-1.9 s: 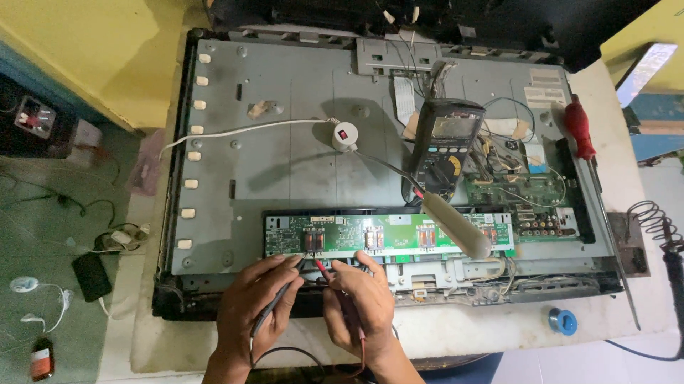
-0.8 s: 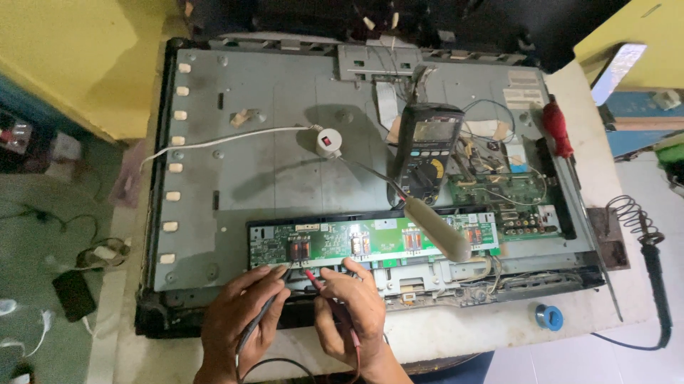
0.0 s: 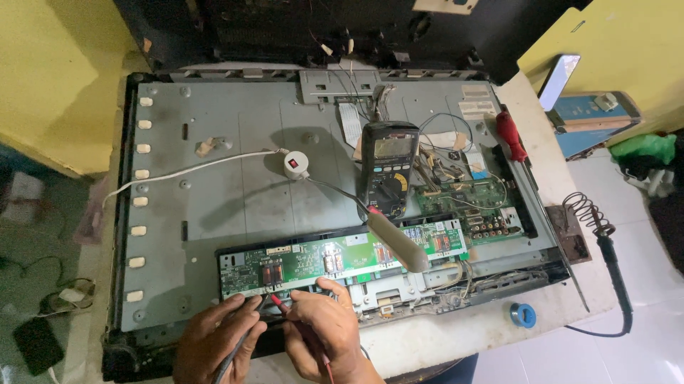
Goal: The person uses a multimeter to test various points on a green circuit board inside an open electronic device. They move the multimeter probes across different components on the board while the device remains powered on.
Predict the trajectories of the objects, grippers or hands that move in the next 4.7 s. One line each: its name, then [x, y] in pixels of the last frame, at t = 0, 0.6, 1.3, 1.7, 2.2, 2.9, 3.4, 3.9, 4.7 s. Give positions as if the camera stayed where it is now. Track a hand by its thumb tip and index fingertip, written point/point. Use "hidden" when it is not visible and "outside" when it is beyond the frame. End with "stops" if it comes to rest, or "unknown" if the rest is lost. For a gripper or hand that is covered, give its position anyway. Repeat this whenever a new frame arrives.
red multimeter probe: [299, 326] [299, 326] [419, 275] [310, 323] [304, 321] stops
right hand: [291, 326]/[290, 319] [290, 327]/[290, 320] [408, 264]/[399, 248] [301, 317]/[303, 316] [293, 321]/[292, 312] [296, 314]/[297, 309] stops

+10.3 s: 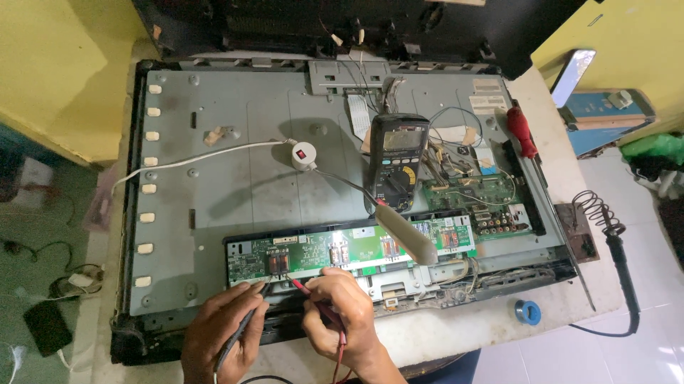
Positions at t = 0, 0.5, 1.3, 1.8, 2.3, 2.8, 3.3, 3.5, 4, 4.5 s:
red multimeter probe: [320, 305] [319, 307] [320, 305] [357, 308] [373, 305] [372, 302] stops
right hand: [313, 302]/[311, 298] [314, 303]/[312, 299] [314, 303]/[312, 299] [344, 304]/[346, 298] [360, 298]/[357, 290] [360, 294]/[358, 290] stops

